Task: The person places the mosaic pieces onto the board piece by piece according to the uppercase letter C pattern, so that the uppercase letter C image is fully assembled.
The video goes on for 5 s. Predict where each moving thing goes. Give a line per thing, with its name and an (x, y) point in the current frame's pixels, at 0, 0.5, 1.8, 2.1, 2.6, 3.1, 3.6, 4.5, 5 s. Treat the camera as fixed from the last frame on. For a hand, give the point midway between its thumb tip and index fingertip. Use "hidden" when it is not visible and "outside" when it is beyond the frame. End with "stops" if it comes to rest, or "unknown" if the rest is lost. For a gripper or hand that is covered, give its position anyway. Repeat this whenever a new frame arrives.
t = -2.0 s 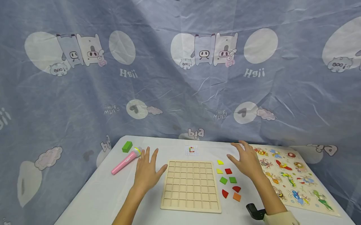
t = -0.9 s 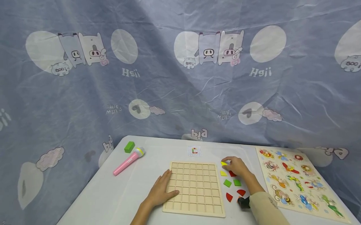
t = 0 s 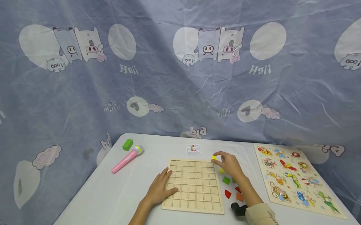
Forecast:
yellow quarter-circle tile: (214, 158) (199, 164) (198, 169) stops
red square tile: (231, 171) (231, 171) (231, 171) (231, 171) (231, 171) (231, 170) (228, 165) (194, 163) (192, 168)
right hand: (217, 159) (202, 165) (210, 165) (225, 164) (237, 171) (237, 171) (234, 167) (200, 164) (197, 169)

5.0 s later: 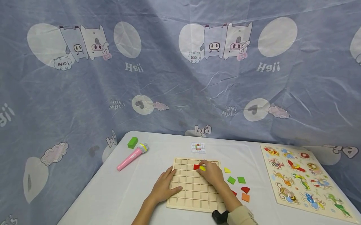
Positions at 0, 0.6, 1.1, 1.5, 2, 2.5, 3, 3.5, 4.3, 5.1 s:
yellow quarter-circle tile: (227, 170) (227, 170) (227, 170) (227, 170) (229, 166) (228, 166) (210, 158) (191, 162) (190, 167) (190, 168)
right hand: (202, 168) (205, 166) (228, 167) (230, 170) (237, 168) (235, 167) (216, 158) (197, 162) (196, 168) (207, 164)

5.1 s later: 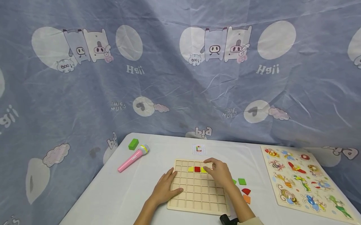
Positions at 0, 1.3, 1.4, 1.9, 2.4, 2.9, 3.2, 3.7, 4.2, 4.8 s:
green square tile: (242, 181) (242, 180) (242, 180) (218, 173) (197, 174) (191, 174) stops
right hand: (208, 166) (248, 182) (248, 182) (225, 174) (203, 175) (197, 175) (196, 175) (196, 175) (205, 173) (227, 178)

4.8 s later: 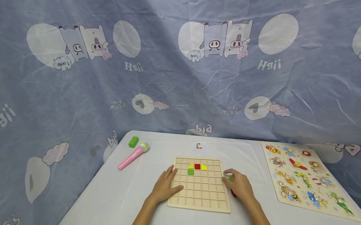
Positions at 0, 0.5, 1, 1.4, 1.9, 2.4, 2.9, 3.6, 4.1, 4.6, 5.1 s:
green square tile: (231, 178) (232, 179) (233, 179) (232, 178) (232, 177) (217, 169) (192, 176) stops
right hand: (227, 175) (230, 179) (232, 179) (239, 180) (239, 179) (223, 171) (198, 177) (196, 178) (198, 179) (200, 180) (238, 186)

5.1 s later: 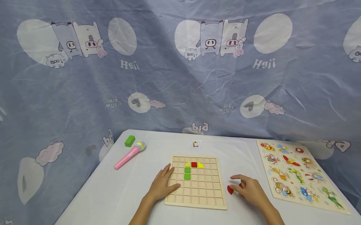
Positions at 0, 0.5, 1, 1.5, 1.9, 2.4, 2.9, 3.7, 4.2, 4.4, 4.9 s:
red quarter-circle tile: (230, 189) (230, 188) (228, 181) (196, 182) (188, 181) stops
right hand: (234, 183) (235, 191) (233, 183) (202, 183) (193, 182) (192, 184) (192, 184) (230, 184) (245, 193) (248, 195) (246, 192)

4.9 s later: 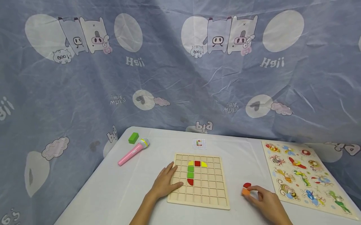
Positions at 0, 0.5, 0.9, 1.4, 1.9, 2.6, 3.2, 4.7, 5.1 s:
orange square tile: (246, 193) (225, 183) (206, 180) (200, 182) (199, 182) stops
red quarter-circle tile: (247, 185) (247, 185) (247, 185) (247, 185) (247, 185) (247, 185) hidden (243, 180) (240, 181)
right hand: (250, 193) (228, 184) (210, 181) (204, 183) (203, 183) (202, 183) (232, 183) (249, 183) (247, 188)

